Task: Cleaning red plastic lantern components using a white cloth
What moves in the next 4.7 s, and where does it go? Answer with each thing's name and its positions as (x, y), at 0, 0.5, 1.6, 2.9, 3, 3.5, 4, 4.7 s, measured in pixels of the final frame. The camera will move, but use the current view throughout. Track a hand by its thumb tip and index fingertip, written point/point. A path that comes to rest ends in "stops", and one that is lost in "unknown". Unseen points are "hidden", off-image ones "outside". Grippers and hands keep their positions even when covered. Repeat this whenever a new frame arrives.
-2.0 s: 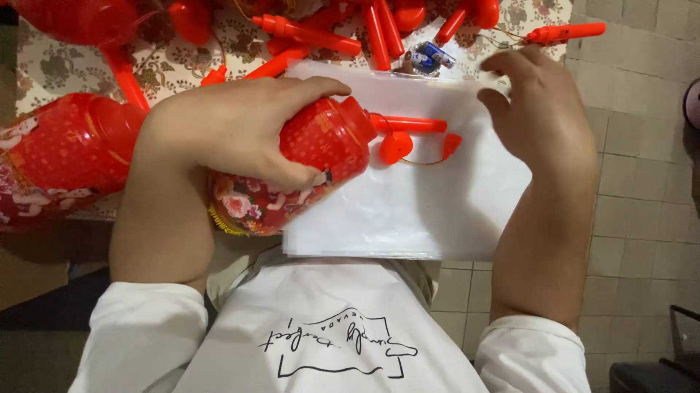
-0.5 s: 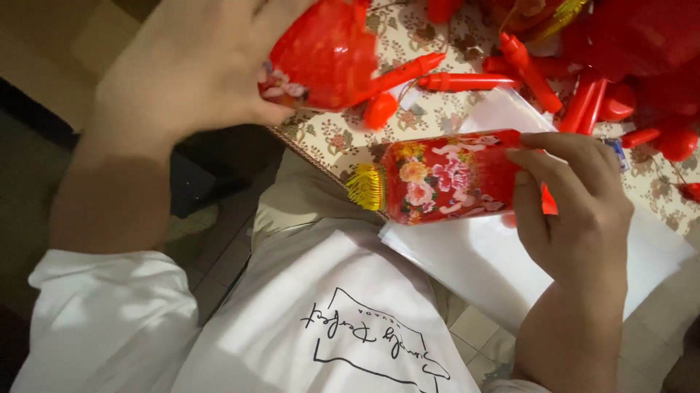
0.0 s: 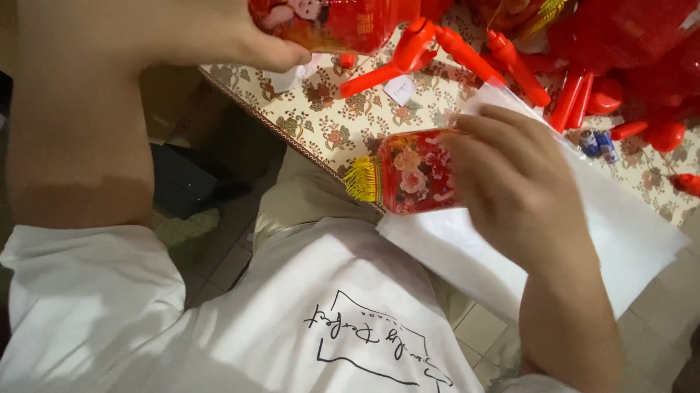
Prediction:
red lantern with child and gold print: (323, 20) outside (319, 41) stops
crumpled white cloth: hidden hidden hidden hidden hidden (542, 56) (614, 45) hidden
left hand: (292, 67)/(275, 28) (286, 46)/outside (416, 123)/(475, 31) (444, 96)/(483, 58) (443, 95)/(481, 59) (456, 91)/(490, 55) (488, 84)/(536, 36) (484, 61)/(501, 37)
right hand: (461, 153)/(441, 142) (284, 113)/(270, 82) (552, 76)/(540, 70) (516, 41)/(517, 75) (520, 45)/(517, 71) (572, 59)/(559, 70) (659, 61)/(627, 67) (549, 68)/(540, 66)

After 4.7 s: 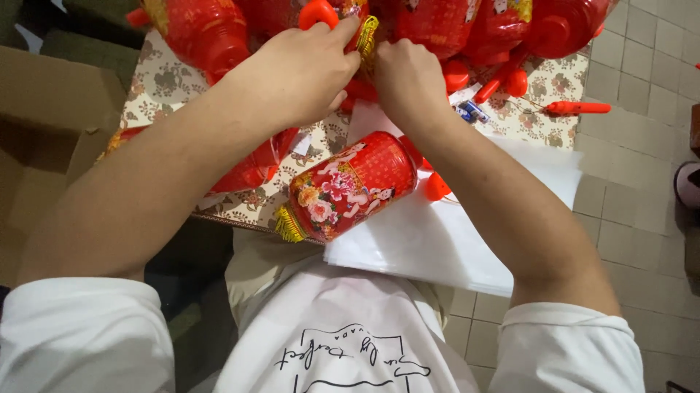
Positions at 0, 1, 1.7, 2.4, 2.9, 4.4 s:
crumpled white cloth: hidden (483, 132) (478, 77) (489, 89) (512, 122) (535, 85)
red plastic lantern handle: (440, 164) (440, 164) (440, 164) (440, 164) (440, 164) (464, 192)
left hand: (335, 91)/(339, 68) (471, 156)/(481, 91) (473, 81)/(482, 80) (468, 81)/(489, 67) (469, 123)/(464, 119) (449, 210)/(460, 193)
right hand: (399, 71)/(392, 71) (515, 140)/(504, 127) (502, 123)/(501, 95) (498, 109)/(501, 93) (510, 128)/(529, 126) (524, 69)/(548, 82)

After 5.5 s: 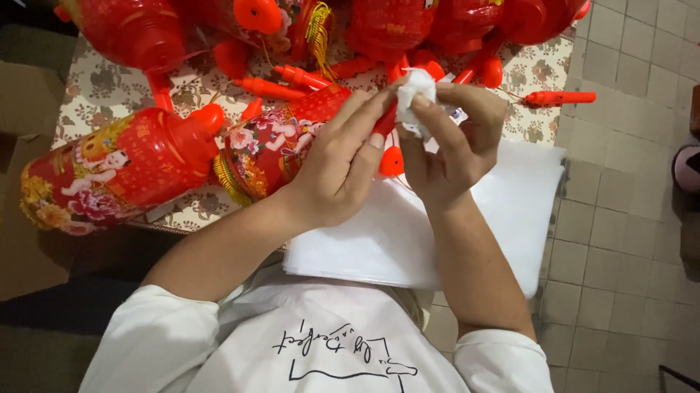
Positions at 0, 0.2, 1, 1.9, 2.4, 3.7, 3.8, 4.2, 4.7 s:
crumpled white cloth: (417, 100) (402, 115) (419, 116) (400, 131) (410, 135) (411, 148) (397, 147) (411, 121) (415, 118)
red plastic lantern handle: (392, 115) (381, 130) (384, 127) (406, 116) (399, 124) (387, 136) (388, 129) (391, 119) (388, 121)
left hand: (378, 131)/(403, 80) (374, 140)/(398, 100) (357, 131)/(393, 114) (368, 147)/(401, 102) (374, 160)/(406, 110) (373, 166)/(384, 114) (370, 159)/(383, 112) (370, 141)/(394, 103) (373, 138)/(399, 97)
right hand: (407, 114)/(416, 105) (402, 123)/(415, 117) (410, 137)/(416, 133) (406, 146)/(415, 137) (414, 148)/(422, 149) (401, 164)/(425, 157) (394, 172)/(415, 160) (403, 140)/(423, 135) (399, 136)/(418, 131)

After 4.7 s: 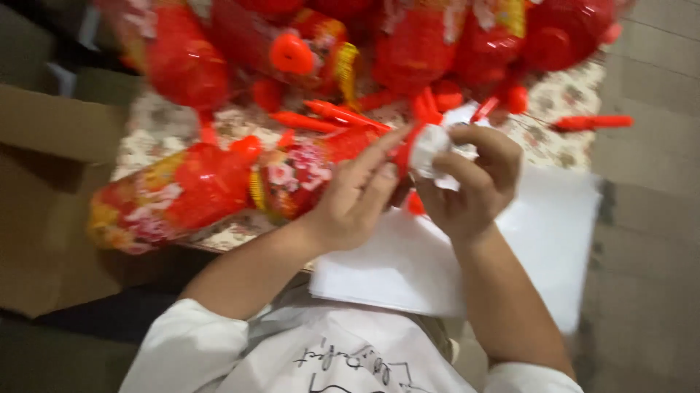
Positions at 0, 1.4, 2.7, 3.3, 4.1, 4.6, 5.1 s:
crumpled white cloth: (430, 148) (413, 158) (420, 159) (413, 162) (413, 162) (454, 144) (445, 144)
red plastic lantern handle: (405, 151) (413, 148) (408, 145) (415, 150) (416, 141) (416, 166) (406, 162)
left hand: (390, 167)/(414, 129) (386, 177)/(414, 136) (388, 176)/(410, 121) (398, 181)/(416, 127) (390, 177)/(410, 127) (400, 188)/(418, 130) (395, 181)/(417, 129)
right hand: (415, 165)/(433, 160) (413, 162)/(427, 167) (423, 165)/(427, 176) (406, 168)/(423, 173) (408, 167)/(424, 176) (436, 157)/(452, 154) (429, 155)/(445, 158)

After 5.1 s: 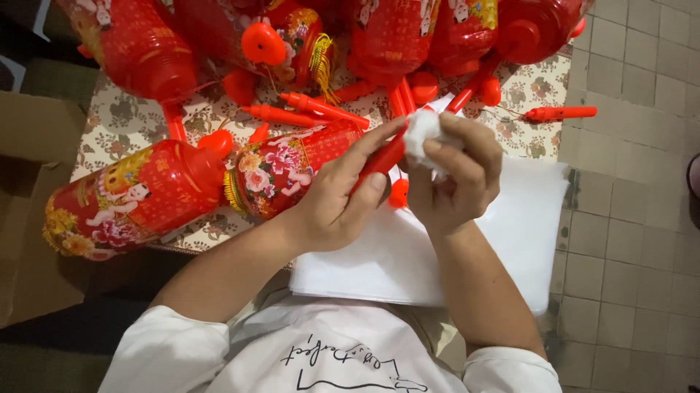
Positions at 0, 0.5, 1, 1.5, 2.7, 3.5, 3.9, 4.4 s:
crumpled white cloth: (423, 136) (399, 165) (399, 163) (415, 145) (413, 165) (385, 163) (401, 152) (414, 145)
red plastic lantern handle: (385, 156) (407, 137) (405, 134) (386, 154) (394, 142) (403, 126) (405, 124) (392, 135)
left hand: (375, 175)/(395, 122) (369, 164)/(402, 132) (364, 167)/(395, 132) (362, 166)/(403, 129) (386, 176)/(407, 137) (358, 167)/(392, 114) (374, 165)/(394, 113) (371, 165)/(389, 119)
right hand: (408, 148)/(424, 151) (396, 165)/(415, 172) (389, 168)/(406, 175) (404, 160)/(414, 166) (394, 180)/(425, 171) (372, 177)/(394, 175) (398, 155)/(404, 159) (410, 147)/(413, 150)

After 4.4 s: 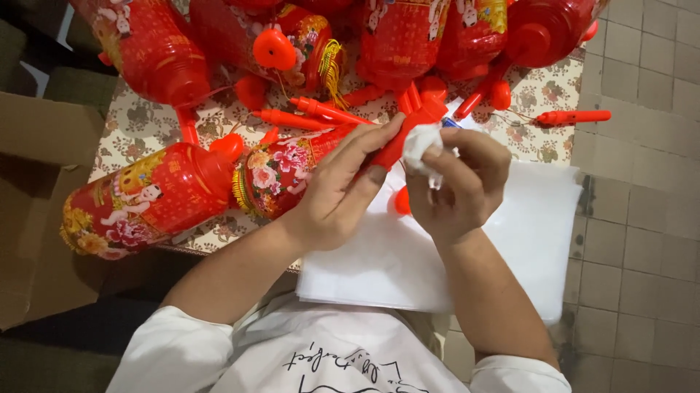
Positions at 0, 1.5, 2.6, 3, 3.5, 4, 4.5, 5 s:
crumpled white cloth: (422, 148) (440, 137) (428, 149) (422, 155) (439, 152) (450, 147) (432, 131) (440, 126)
red plastic lantern handle: (400, 138) (409, 134) (406, 133) (410, 130) (408, 144) (413, 144) (398, 146) (401, 144)
left hand: (379, 168)/(397, 122) (392, 173)/(399, 116) (388, 169)/(395, 118) (375, 163)/(401, 123) (399, 176)/(407, 132) (395, 175)/(409, 133) (403, 174)/(402, 122) (395, 172)/(398, 123)
right hand: (418, 151)/(421, 154) (434, 154)/(458, 140) (424, 152)/(433, 150) (424, 159)/(428, 160) (442, 152)/(450, 155) (454, 147)/(456, 151) (446, 138)/(433, 139) (451, 139)/(441, 143)

